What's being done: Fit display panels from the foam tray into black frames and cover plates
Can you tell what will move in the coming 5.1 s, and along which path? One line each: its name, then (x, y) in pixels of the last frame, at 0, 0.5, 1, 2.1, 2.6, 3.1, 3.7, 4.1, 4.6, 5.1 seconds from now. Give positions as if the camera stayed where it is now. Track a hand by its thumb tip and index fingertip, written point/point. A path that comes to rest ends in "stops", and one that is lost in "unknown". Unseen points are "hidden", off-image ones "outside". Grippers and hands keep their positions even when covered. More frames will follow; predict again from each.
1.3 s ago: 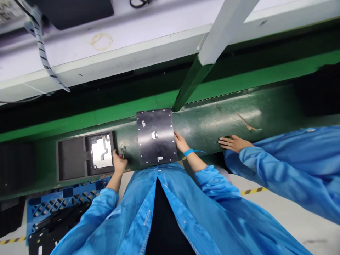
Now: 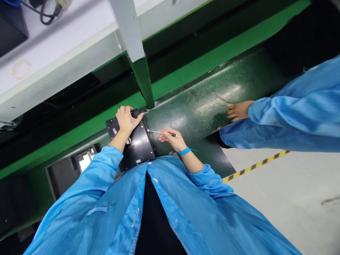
thin metal pry tool: (161, 132) (155, 132) (167, 160) hidden hidden hidden hidden hidden hidden hidden
black cover plate: (133, 142) (131, 142) (119, 154) (146, 134) (153, 137) (152, 136) (142, 145) (133, 157) (126, 147) (175, 131)
black slotted frame: hidden hidden hidden (129, 147) (129, 147) (129, 147) (129, 147) (115, 141) hidden hidden
glossy display panel: hidden hidden hidden (122, 152) (49, 194) (66, 182) (58, 188) stops
left hand: (142, 114)/(133, 110) (139, 114)/(131, 111) (147, 118)/(124, 100) (128, 149)/(129, 148) (48, 196)/(49, 196) (73, 180)/(63, 181) (102, 165)/(103, 154) (128, 159)/(117, 147) (126, 152)/(117, 144) (141, 153)/(135, 142)
right hand: (163, 132)/(160, 133) (152, 130)/(152, 135) (149, 159)/(156, 158) (156, 143)/(161, 145) (160, 142)/(166, 143) (155, 143)/(163, 143) (159, 165)/(163, 158) (151, 152)/(157, 146) (146, 141)/(148, 136) (191, 126)/(191, 130)

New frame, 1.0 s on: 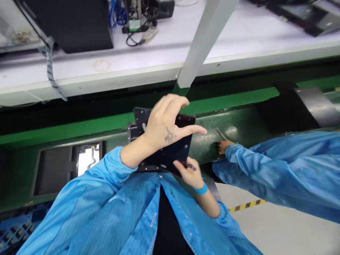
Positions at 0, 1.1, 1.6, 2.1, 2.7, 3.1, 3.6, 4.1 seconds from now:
black cover plate: (167, 145) (163, 141) (168, 146) (167, 145) (176, 146) (156, 156) (143, 148) (185, 148)
black slotted frame: hidden (146, 148) (146, 148) (146, 148) (146, 148) (134, 139) hidden hidden
glossy display panel: hidden (141, 151) (41, 175) (58, 168) (56, 170) stops
left hand: (201, 124)/(182, 107) (144, 150)/(145, 150) (39, 176)/(37, 177) (66, 168)/(54, 166) (120, 157)/(120, 148) (145, 159)/(136, 145) (138, 153)/(130, 144) (151, 158)/(149, 147)
right hand: (175, 161)/(175, 164) (168, 154)/(171, 157) (171, 154)/(175, 156) (167, 153)/(172, 155) (183, 169)/(184, 165) (169, 158)/(172, 155) (159, 149)/(160, 145) (201, 147)/(198, 152)

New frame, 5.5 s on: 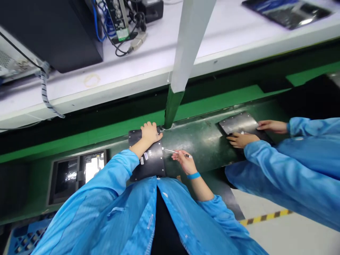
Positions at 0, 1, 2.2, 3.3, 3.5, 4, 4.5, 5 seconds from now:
thin metal pry tool: (177, 152) (203, 169) hidden hidden hidden hidden hidden hidden
black cover plate: (148, 155) (180, 150) (166, 149) (165, 149) (168, 153) (170, 158) (149, 156) (173, 156)
black slotted frame: hidden (151, 160) (151, 160) (151, 160) (151, 160) (144, 153) hidden hidden
glossy display panel: hidden (132, 182) hidden (65, 183) (66, 182) (64, 180) stops
left hand: (161, 134)/(154, 128) (132, 144)/(130, 141) unknown
right hand: (179, 153)/(175, 153) (190, 169)/(196, 168) (165, 161)/(166, 162) (161, 163)/(169, 166) (162, 165)/(171, 169) (178, 180)/(187, 174) (160, 164)/(163, 157) (187, 155)/(187, 154)

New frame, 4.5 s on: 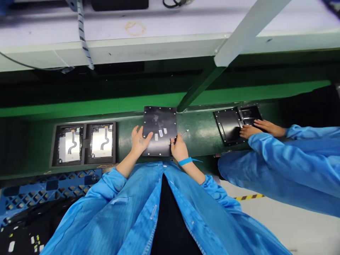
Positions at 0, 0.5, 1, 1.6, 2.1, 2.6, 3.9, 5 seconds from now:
black cover plate: (160, 131) (184, 134) (196, 128) (230, 126) stops
black cover plate: hidden (160, 126) (160, 126) (158, 131) (157, 130) (159, 135) (161, 133) (162, 137)
left hand: (151, 133)/(145, 127) (164, 144)/(162, 134) (163, 144)/(162, 134) (138, 105)/(147, 109) unknown
right hand: (173, 139)/(174, 134) (197, 135)/(195, 135) (209, 131)/(206, 131) (175, 126)/(171, 122) (166, 132)/(169, 124) (190, 129)/(182, 127) (193, 130)/(186, 131) (189, 131)/(185, 132)

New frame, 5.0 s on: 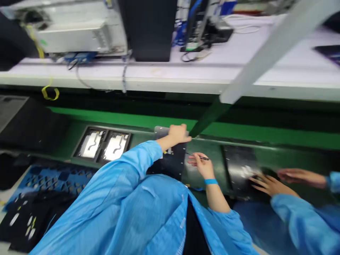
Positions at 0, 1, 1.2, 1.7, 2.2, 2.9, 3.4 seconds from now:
black cover plate: (169, 154) (200, 161) (196, 159) (189, 153) (191, 155) (191, 156) (186, 152)
dark gray foam tray: (10, 112) (10, 112) (10, 112) (45, 124) (71, 132) (99, 144) (101, 143)
left hand: (191, 139)/(184, 131) (70, 161)/(54, 159) unknown
right hand: (194, 154)/(192, 157) (197, 169)/(198, 178) unknown

